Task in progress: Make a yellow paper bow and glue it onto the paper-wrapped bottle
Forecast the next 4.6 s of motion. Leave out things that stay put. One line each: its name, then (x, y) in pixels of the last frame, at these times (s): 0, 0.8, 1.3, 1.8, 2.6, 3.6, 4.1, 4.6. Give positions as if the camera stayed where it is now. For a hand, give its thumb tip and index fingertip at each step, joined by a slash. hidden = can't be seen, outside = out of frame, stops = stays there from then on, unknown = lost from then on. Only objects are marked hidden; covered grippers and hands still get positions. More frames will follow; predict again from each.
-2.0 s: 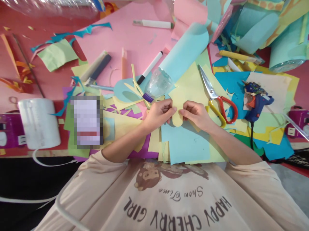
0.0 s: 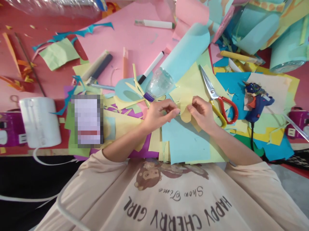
folded yellow paper bow piece: (186, 112) (179, 107) (179, 116) (181, 117) (181, 117) (180, 114) stops
left hand: (182, 110)/(177, 114) (179, 107)/(174, 110) (180, 110)/(178, 110) (180, 112)/(182, 112) (174, 110)/(181, 112) (180, 108)/(181, 107) (177, 106)/(177, 109) (178, 106)/(176, 112)
right hand: (187, 106)/(194, 111) (177, 113)/(187, 112) (179, 113)/(188, 115) (180, 111)/(186, 114) (181, 109)/(184, 113) (182, 108)/(183, 110) (182, 107)/(185, 109) (181, 105)/(184, 110)

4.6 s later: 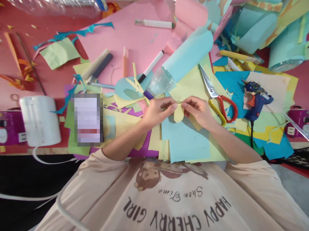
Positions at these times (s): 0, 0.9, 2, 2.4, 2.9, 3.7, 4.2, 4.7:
folded yellow paper bow piece: (179, 112) (178, 114) (185, 111) (184, 113) (184, 115) hidden hidden hidden
plastic bottle wrapped in light blue paper: (182, 63) (182, 63) (182, 63) (182, 61) (182, 63) (183, 80) (183, 75) (176, 93)
left hand: (178, 104)/(175, 110) (177, 105)/(174, 112) (151, 92)/(158, 94) (158, 87)/(154, 74) (167, 93)/(163, 76) (172, 107)/(176, 98) (178, 108)/(180, 86) (176, 110)/(174, 85)
right hand: (181, 104)/(184, 109) (178, 105)/(184, 111) (188, 103)/(188, 107) (187, 100)/(185, 103) (185, 105)/(180, 99) (187, 102)/(190, 83) (185, 103)/(192, 81) (178, 115)/(183, 88)

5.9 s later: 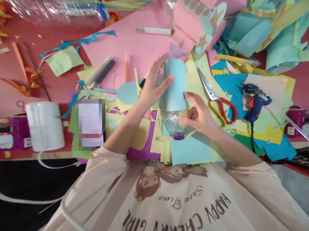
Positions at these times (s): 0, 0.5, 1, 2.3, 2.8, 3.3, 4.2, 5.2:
dark blue hot glue gun: (256, 102) (256, 102) (256, 102) (257, 102) (265, 100) (295, 102) (208, 68) (214, 69)
left hand: (171, 80)/(170, 56) (174, 80)/(173, 59) (175, 83)/(174, 57) (173, 105)/(184, 100) stops
right hand: (178, 118)/(181, 94) (179, 118)/(181, 95) (178, 118)/(181, 96) (245, 114)/(261, 110) (256, 104)/(269, 107) (281, 106)/(290, 104) (196, 79)/(202, 88) (201, 79)/(210, 89)

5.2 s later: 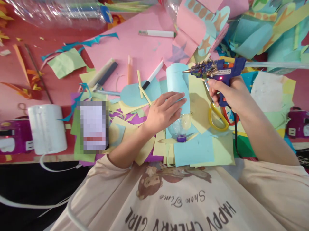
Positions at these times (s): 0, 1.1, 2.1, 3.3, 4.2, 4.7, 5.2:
folded yellow paper bow piece: hidden hidden hidden (186, 121) (196, 125) (210, 105) (201, 69)
plastic bottle wrapped in light blue paper: (179, 101) (179, 101) (179, 101) (179, 101) (180, 103) (183, 109) (183, 108)
dark blue hot glue gun: (220, 73) (213, 75) (223, 78) (267, 102) stops
left hand: (178, 108)/(187, 102) (178, 108)/(186, 102) (177, 108)/(186, 101) (177, 108)/(187, 101) (179, 111)/(188, 105) (181, 116)/(190, 110) (181, 116)/(192, 110)
right hand: (205, 81)/(214, 91) (199, 85)/(205, 94) (208, 87)/(214, 94) (191, 117)/(189, 115) (193, 117)/(195, 116) (205, 96)/(208, 94) (198, 62)/(193, 61)

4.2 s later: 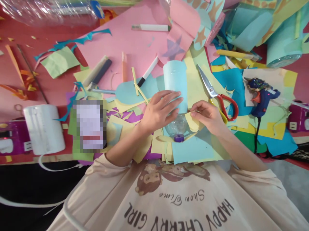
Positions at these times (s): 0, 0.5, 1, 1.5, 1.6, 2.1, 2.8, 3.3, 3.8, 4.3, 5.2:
folded yellow paper bow piece: (193, 121) (207, 101) (195, 62) (190, 74) (189, 75) (192, 75) (198, 88) (198, 92) (203, 56) (186, 69) (182, 71)
plastic bottle wrapped in light blue paper: (176, 99) (179, 105) stops
right hand: (190, 113)/(192, 112) (201, 92)/(204, 89) (193, 56)/(187, 54) (184, 65)/(181, 69) (184, 66)/(180, 71) (184, 62)/(183, 64) (200, 75)/(199, 74) (202, 92)/(193, 90) (210, 52)/(208, 54) (188, 59)/(187, 65) (183, 61)/(182, 68)

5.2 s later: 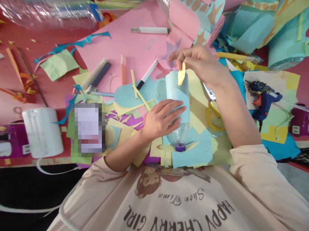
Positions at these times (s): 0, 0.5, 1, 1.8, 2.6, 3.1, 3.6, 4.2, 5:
folded yellow paper bow piece: (182, 75) (179, 75) (181, 74) (183, 75) (176, 76) (176, 79) (179, 77) (173, 76) (176, 84)
left hand: (177, 116)/(186, 110) (177, 116)/(187, 109) (176, 117)/(186, 109) (177, 116)/(186, 109) (176, 116)/(185, 109) (176, 117)/(187, 109) (177, 117)/(186, 110) (176, 116)/(187, 109) (174, 112)/(181, 104)
right hand: (182, 65)/(181, 72) (181, 65)/(177, 69) (183, 48)/(182, 65) (183, 82)/(179, 71) (182, 77)/(175, 69) (177, 75)/(175, 78) (199, 73)/(190, 58) (180, 79)/(180, 81) (184, 94)/(182, 81)

